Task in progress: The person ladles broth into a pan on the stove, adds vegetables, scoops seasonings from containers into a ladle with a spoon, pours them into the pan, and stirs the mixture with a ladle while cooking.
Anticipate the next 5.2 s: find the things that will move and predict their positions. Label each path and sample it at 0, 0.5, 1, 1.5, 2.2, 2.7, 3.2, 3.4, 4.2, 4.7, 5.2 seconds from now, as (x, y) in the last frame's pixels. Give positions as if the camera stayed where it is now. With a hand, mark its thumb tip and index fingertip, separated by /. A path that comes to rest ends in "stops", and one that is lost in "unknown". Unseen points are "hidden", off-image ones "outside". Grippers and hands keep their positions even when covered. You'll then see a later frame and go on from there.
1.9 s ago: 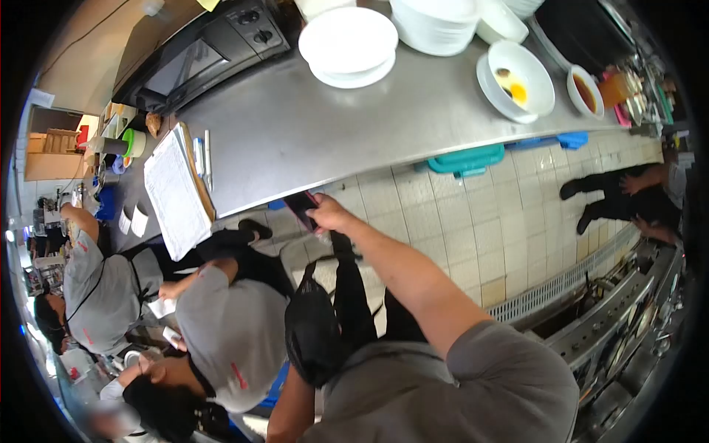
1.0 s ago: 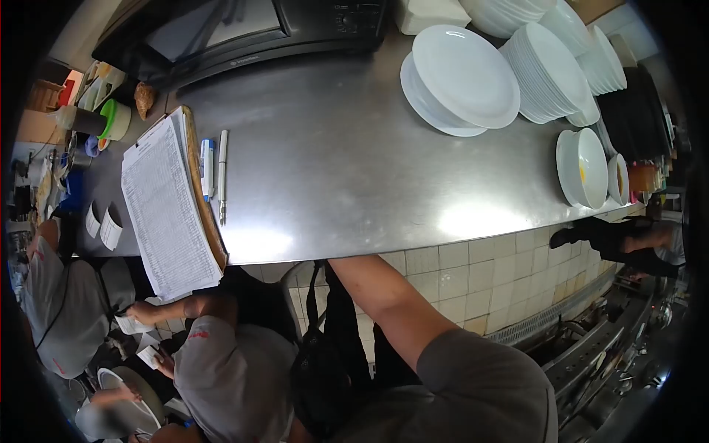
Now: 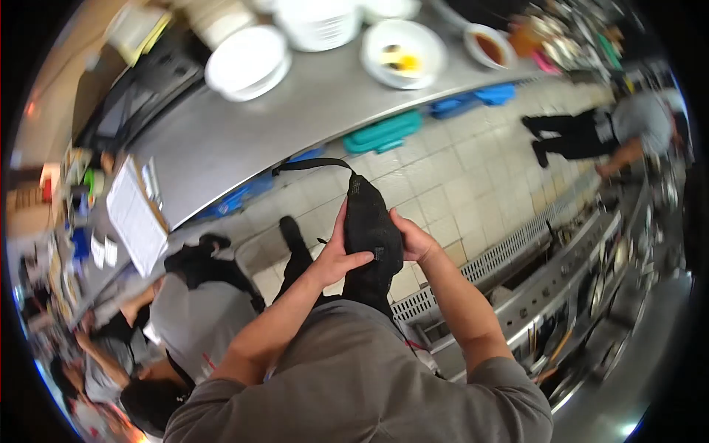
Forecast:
black waist pouch with strap: (371, 230) (548, 272) (595, 258) (601, 260) (578, 228) (589, 187) (587, 185) (583, 190) (611, 208) hidden hidden
left hand: (371, 253)/(350, 198) (523, 289)/(526, 268) (586, 261)/(580, 259) (574, 209)/(572, 211) (581, 122)/(578, 122) (599, 129)/(597, 127) (607, 124)/(605, 123) (610, 127)/(609, 126) (633, 159)/(634, 155) (646, 180)/(647, 175) (631, 187)/(630, 189)
right hand: (392, 204)/(364, 215) (568, 262)/(565, 247) (605, 270)/(602, 255) (607, 272)/(606, 262) (583, 248)/(576, 230) (593, 203)/(584, 189) (588, 195)/(585, 191) (584, 201)/(582, 197) (606, 235)/(605, 234) (630, 192)/(630, 184) (634, 203)/(630, 200)

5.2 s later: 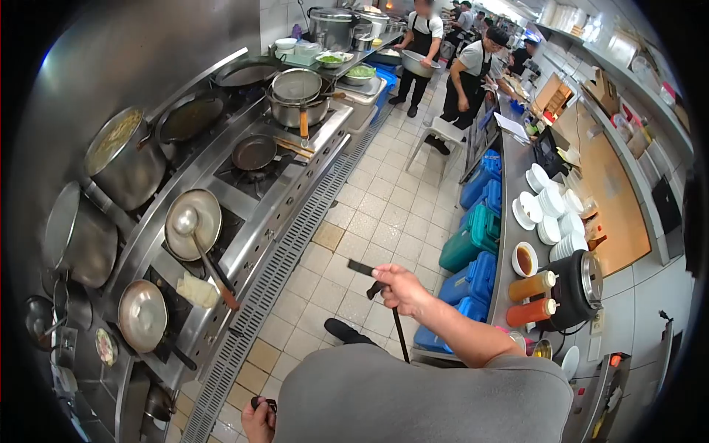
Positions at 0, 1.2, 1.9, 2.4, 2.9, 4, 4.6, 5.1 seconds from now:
left hand: (262, 400)/(261, 396) (323, 343)/(321, 345) (337, 330)/(337, 337) (313, 330)/(316, 342) (319, 336)/(305, 331) (315, 338)/(315, 342) (307, 336)/(299, 329) (311, 331)/(308, 328)
right hand: (374, 269)/(377, 272) (322, 339)/(323, 341) (334, 334)/(338, 338) (317, 342)/(324, 343) (310, 341)/(309, 343) (309, 332)/(306, 333) (300, 322)/(300, 322) (301, 323)/(297, 325)

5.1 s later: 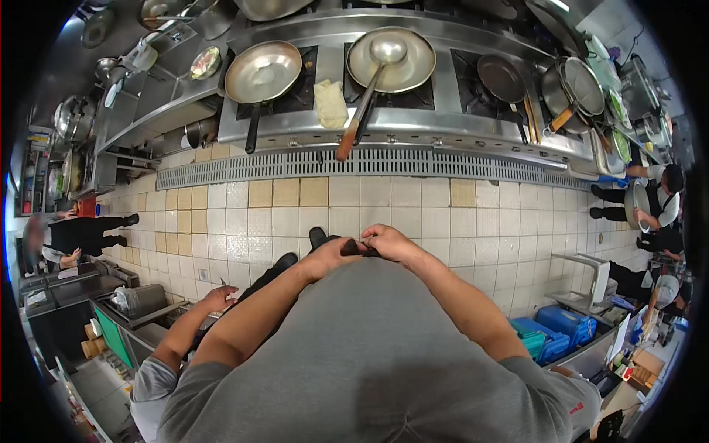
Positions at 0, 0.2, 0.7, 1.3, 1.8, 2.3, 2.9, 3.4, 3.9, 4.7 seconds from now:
steel ladle with wooden handle: (369, 92) (369, 92) (369, 92) (369, 92) (369, 92) (387, 92) (425, 100) outside outside outside
steel frying pan with black handle: (391, 61) (391, 61) (391, 61) (391, 61) (391, 61) (391, 61) (392, 58) (314, 26) (238, 26) (242, 8)
left hand: (363, 258)/(364, 250) (356, 260)/(354, 256) (341, 244)/(349, 248) (347, 256)/(346, 260) (323, 211)/(332, 210) (317, 175)/(323, 185) (377, 98)/(372, 107) (278, 82)/(273, 89) (207, 80)/(205, 89) (209, 54)/(207, 61)
right hand: (366, 237)/(362, 233) (365, 238)/(361, 232) (372, 242)/(368, 239) (368, 251)/(367, 252) (351, 140)/(340, 157) (384, 105)/(369, 108) (420, 137)/(427, 138) outside outside outside

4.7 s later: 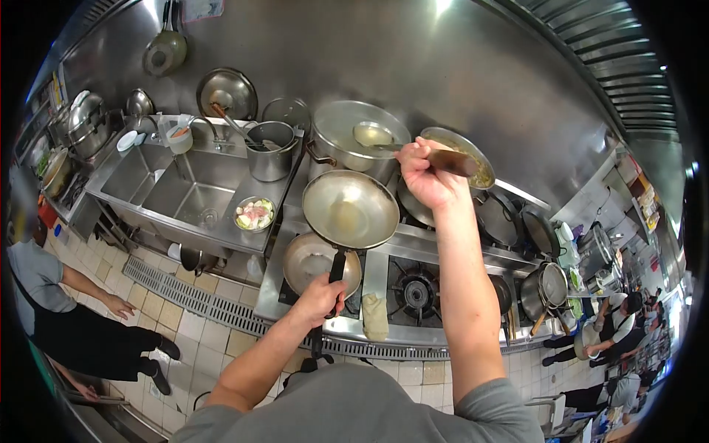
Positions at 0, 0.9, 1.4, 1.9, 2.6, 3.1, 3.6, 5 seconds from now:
steel ladle with wooden handle: (404, 150) (402, 256) (382, 155) (398, 144) (412, 221) (401, 259) (381, 168) (451, 317)
steel frying pan with black handle: (350, 209) (345, 207) (345, 207) (345, 206) (348, 207) (351, 205) (351, 206) (411, 261)
left hand: (347, 281)/(341, 286) (341, 277)/(336, 283) (337, 276)/(332, 284) (336, 277)/(331, 282) (339, 275)/(334, 279) (338, 274)/(332, 279) (338, 275)/(333, 279) (413, 335)/(408, 335)
right hand: (424, 137)/(422, 142) (405, 289)/(401, 271) (381, 165)/(384, 161) (403, 129)/(405, 133) (438, 219)/(418, 222) (399, 293)/(401, 273) (374, 163)/(375, 162) (476, 342)/(466, 335)

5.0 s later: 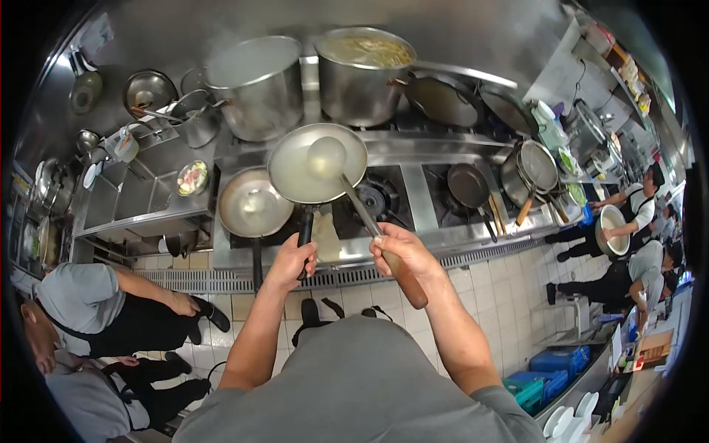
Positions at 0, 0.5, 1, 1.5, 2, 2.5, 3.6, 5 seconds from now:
steel ladle with wooden handle: (363, 213) (441, 252) (454, 262) (409, 245) (390, 232) (398, 230) (415, 231) (417, 239)
steel frying pan with black handle: (317, 164) (370, 196) stops
small steel bowl: (193, 178) (193, 178) (193, 178) (193, 178) (192, 179) (213, 171) (376, 167) (369, 166)
left hand: (316, 242)/(312, 244) (378, 263)/(374, 262) (375, 253)/(368, 258) (227, 195)/(229, 192) (190, 186)/(194, 190) (199, 183)/(202, 181) (366, 166)/(365, 162) (354, 169)/(352, 166)
right hand: (377, 237)/(368, 230) (454, 302)/(455, 274) (455, 307)/(460, 282) (405, 289)/(411, 265) (382, 282)/(395, 260) (390, 256)/(397, 242) (422, 246)/(422, 235) (432, 276)/(433, 253)

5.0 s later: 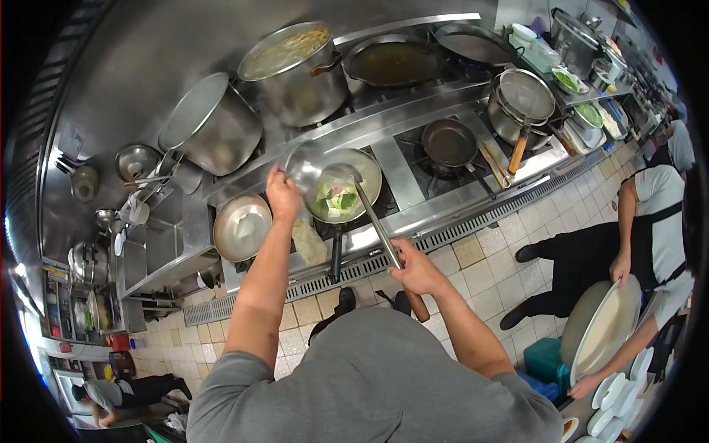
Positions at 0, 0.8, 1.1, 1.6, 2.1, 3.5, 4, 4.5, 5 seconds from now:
steel ladle with wooden handle: (377, 227) (404, 215) (412, 198) (402, 190) (402, 190) hidden hidden hidden hidden
small steel bowl: (309, 167) (272, 164) (268, 201) (294, 162) (329, 131) (547, 318) outside outside outside
left hand: (291, 178)/(290, 175) (271, 186)/(272, 186) (260, 218)/(260, 215) (276, 176)/(277, 176) (307, 142)/(310, 135) (545, 299)/(546, 301) (499, 424)/(496, 422) outside (474, 393)/(472, 390)
right hand: (391, 267)/(391, 241) (411, 249)/(411, 222) (413, 225)/(412, 218) (429, 212)/(431, 207) (476, 320)/(476, 322) (561, 366)/(555, 361) outside outside outside

